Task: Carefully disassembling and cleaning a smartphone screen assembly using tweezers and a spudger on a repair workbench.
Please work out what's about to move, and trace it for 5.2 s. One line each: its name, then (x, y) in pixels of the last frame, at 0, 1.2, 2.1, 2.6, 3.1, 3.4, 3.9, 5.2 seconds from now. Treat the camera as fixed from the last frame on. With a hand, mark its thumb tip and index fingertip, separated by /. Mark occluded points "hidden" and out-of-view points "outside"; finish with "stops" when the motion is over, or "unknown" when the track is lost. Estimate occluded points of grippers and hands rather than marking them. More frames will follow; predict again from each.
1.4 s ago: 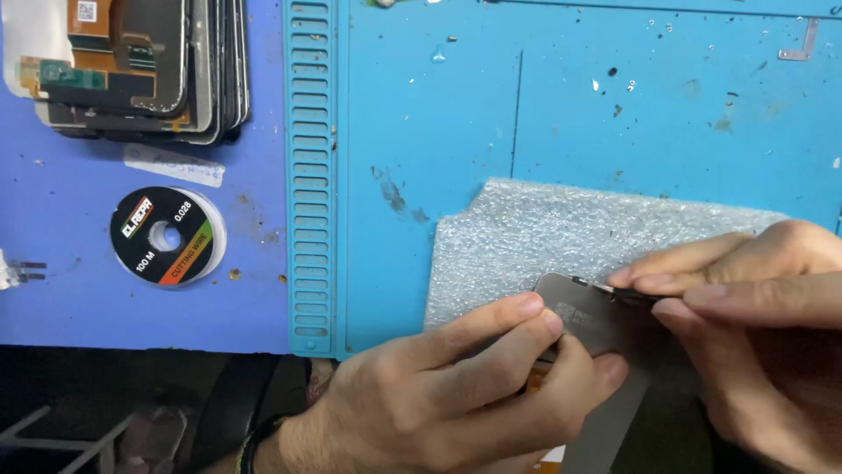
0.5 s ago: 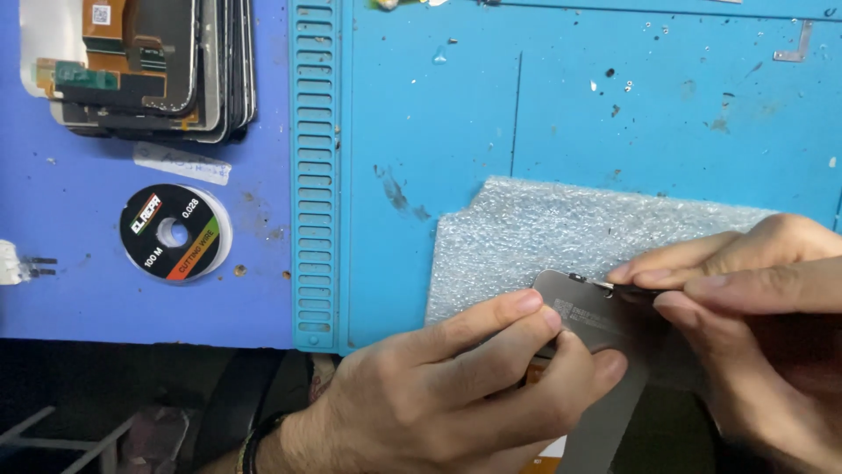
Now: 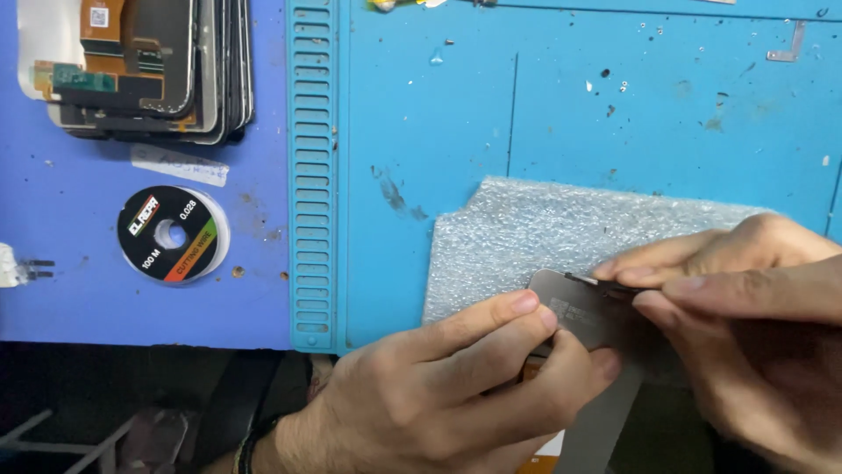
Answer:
phone screen panel with orange flex cable: (576, 384) (580, 386) (566, 406) (559, 401) (509, 471) outside outside (332, 267)
black tweezers: (664, 295) (672, 293) outside outside outside outside outside outside
white foam sheet: (595, 259) (595, 259) (595, 259) (595, 259) (595, 259) (648, 282) outside (743, 367)
left hand: (549, 387)/(597, 359) (566, 386)/(608, 364) (603, 371)/(665, 384) (591, 373)/(672, 377) outside outside outside unknown
right hand: (652, 285)/(668, 290) (661, 274)/(690, 260) outside outside (832, 330)/outside (799, 393)/outside outside outside

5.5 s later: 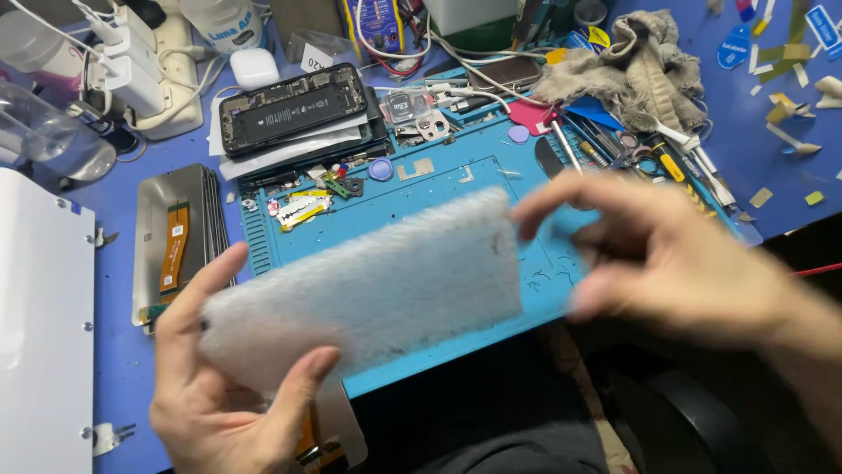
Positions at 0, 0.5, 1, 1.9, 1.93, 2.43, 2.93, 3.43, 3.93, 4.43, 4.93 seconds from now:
black tweezers: (612, 244) (621, 46) hidden hidden hidden hidden hidden (677, 234) (758, 292) outside (721, 334)
white foam sheet: (368, 292) (248, 278) (300, 313) outside outside outside (483, 408) (495, 417) (512, 414) (519, 418) (526, 433)
gray cloth rag: (631, 72) (614, 81) (643, 84) (504, 413) (512, 412) (503, 285) (591, 288) (680, 292) (607, 258) outside outside
left hand: (329, 350)/(222, 253) (215, 350)/(68, 312) (210, 389)/(139, 325) outside outside outside/(448, 464) (459, 412)/(452, 411) (467, 416)/(463, 419) (475, 421)/(474, 416) (479, 421)/(479, 421) (487, 428)/(480, 424)
right hand: (562, 292)/(534, 222) (604, 78)/(643, 46) (607, 68)/(570, 31) (520, 466)/(472, 378) (522, 461)/(480, 379) (489, 293)/(473, 253) unknown

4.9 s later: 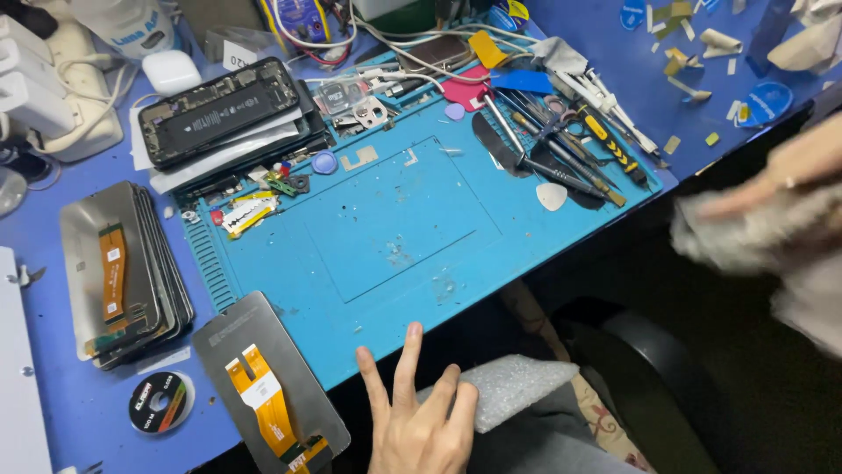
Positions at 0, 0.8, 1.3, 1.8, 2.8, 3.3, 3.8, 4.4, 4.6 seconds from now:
phone screen panel with orange flex cable: (270, 388) (270, 388) (236, 419) (229, 431) (314, 314) (399, 276) (382, 261) (345, 318) (343, 316)
black tweezers: (654, 256) (505, 255) hidden hidden hidden (433, 220) (419, 202) (411, 213) (434, 207)
white foam sheet: (500, 390) (396, 357) (352, 346) (365, 348) (335, 325) stops
gray cloth rag: (763, 237) (492, 85) stops
left hand: (463, 394)/(456, 392) (368, 374)/(328, 315) (255, 410)/(134, 391) (248, 426)/(141, 387) (315, 362)/(176, 299) (314, 338)/(183, 275) (282, 338)/(245, 294) (260, 299)/(256, 258) (257, 298)/(248, 257)
right hand: (638, 172)/(618, 159) (481, 288)/(445, 261) (399, 274)/(377, 234) (456, 367)/(404, 278) (416, 311)/(382, 243) (387, 242)/(377, 236) (373, 226)/(359, 213) (396, 202)/(364, 194) (423, 167)/(411, 188)

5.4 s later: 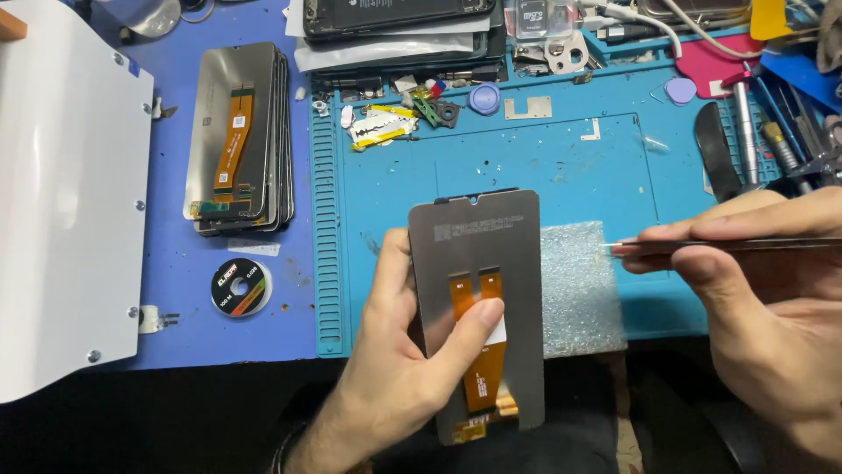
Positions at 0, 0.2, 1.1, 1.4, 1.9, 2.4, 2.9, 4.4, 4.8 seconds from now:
phone screen panel with orange flex cable: (482, 316) (504, 341) (522, 347) (482, 330) (443, 292) (463, 296) (459, 309) (452, 297) (455, 299)
black tweezers: (730, 245) (734, 243) (682, 275) (699, 289) (668, 321) (654, 252) (632, 249) (621, 259) (636, 265)
left hand: (493, 311)/(465, 247) (513, 344)/(484, 264) (522, 358)/(518, 298) (476, 313)/(484, 235) (458, 269)/(461, 228) (511, 348)/(482, 262) (546, 328)/(524, 282) (530, 321)/(488, 254) (530, 332)/(489, 251)
right hand: (678, 236)/(677, 229) (689, 230)/(664, 225) (642, 272)/(660, 256) (660, 292)/(665, 269) (629, 337)/(624, 317) (628, 255)/(642, 221) (618, 250)/(627, 225) (615, 261)/(615, 244) (613, 269)/(609, 262)

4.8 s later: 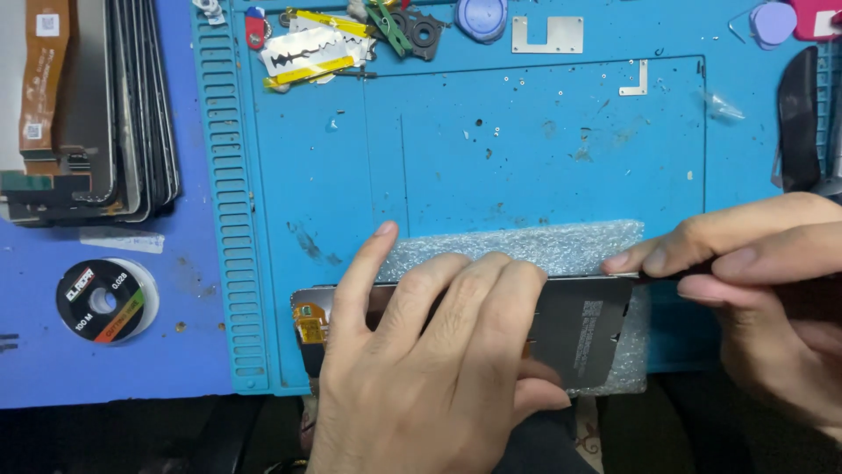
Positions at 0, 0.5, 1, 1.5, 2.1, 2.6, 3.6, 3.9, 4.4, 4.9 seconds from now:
black tweezers: (730, 270) (716, 264) (714, 261) (718, 256) (713, 259) (714, 257) (709, 264) (708, 266) (716, 260) (720, 261)
right hand: (688, 264)/(687, 255) (677, 263)/(705, 242) (689, 252)/(713, 242) (698, 254)/(714, 242) (676, 255)/(690, 245) (687, 249)/(707, 235) (663, 262)/(687, 255) (665, 260)/(689, 251) (683, 256)/(699, 239) (677, 258)/(692, 247)

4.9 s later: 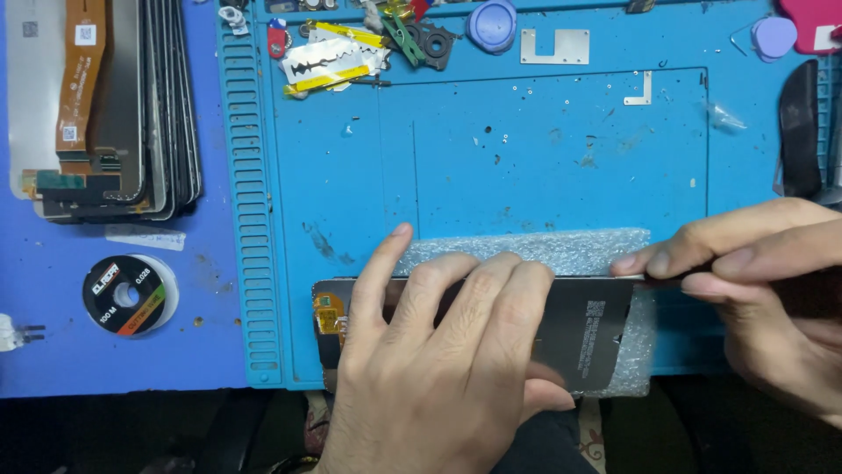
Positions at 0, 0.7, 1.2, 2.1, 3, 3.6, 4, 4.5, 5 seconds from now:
phone screen panel with orange flex cable: (471, 334) (475, 334) (477, 336) (485, 339) (490, 343) (493, 335) (497, 337) (499, 337) (484, 320)
black tweezers: (730, 270) (730, 273) (733, 275) (715, 248) (661, 289) (744, 241) (832, 331) (835, 269) (777, 238)
left hand: (581, 401)/(532, 267) (584, 405)/(534, 266) (600, 407)/(534, 268) (577, 419)/(558, 267) (580, 425)/(570, 275) (586, 423)/(570, 271) (610, 412)/(566, 263) (628, 399)/(585, 274) (592, 361)/(600, 312)
right hand: (687, 266)/(702, 255) (681, 268)/(677, 266) (671, 267)/(663, 263) (687, 264)/(627, 236) (697, 295)/(638, 233) (725, 254)/(716, 228) (773, 337)/(799, 271) (816, 235)/(783, 234) (734, 240)/(746, 210)

